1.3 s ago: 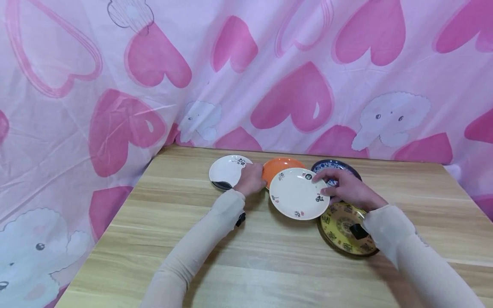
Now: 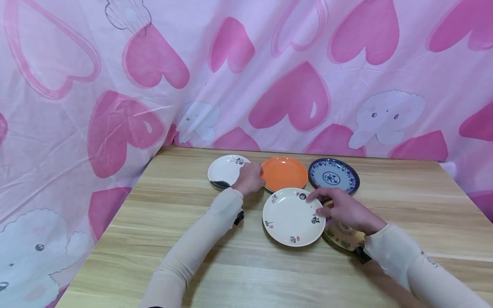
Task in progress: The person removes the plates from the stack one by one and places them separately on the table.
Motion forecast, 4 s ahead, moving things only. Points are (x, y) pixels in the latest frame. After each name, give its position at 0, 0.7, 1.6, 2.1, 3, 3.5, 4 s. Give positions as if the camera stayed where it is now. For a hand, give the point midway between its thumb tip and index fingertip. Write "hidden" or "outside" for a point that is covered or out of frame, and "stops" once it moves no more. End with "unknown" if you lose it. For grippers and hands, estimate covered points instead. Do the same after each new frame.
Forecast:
cream plate with floral print: (293, 217) (291, 225) (284, 227) stops
right hand: (313, 209) (311, 222) (307, 228) (305, 228) (301, 224) (301, 204) (307, 179)

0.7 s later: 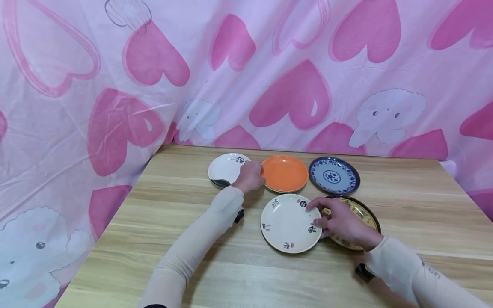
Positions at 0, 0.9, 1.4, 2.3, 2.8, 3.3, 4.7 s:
right hand: (311, 220) (307, 227) (306, 226) (302, 223) (302, 203) (308, 177) (304, 183)

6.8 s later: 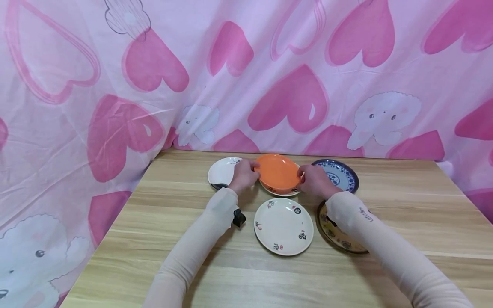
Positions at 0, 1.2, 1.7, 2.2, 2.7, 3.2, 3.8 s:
orange plate: (278, 172) (247, 183) (237, 192) (233, 199) (229, 209) (225, 214) (225, 218)
left hand: (260, 170) (225, 181) (215, 189) (210, 195) (207, 202) (205, 205) (205, 210)

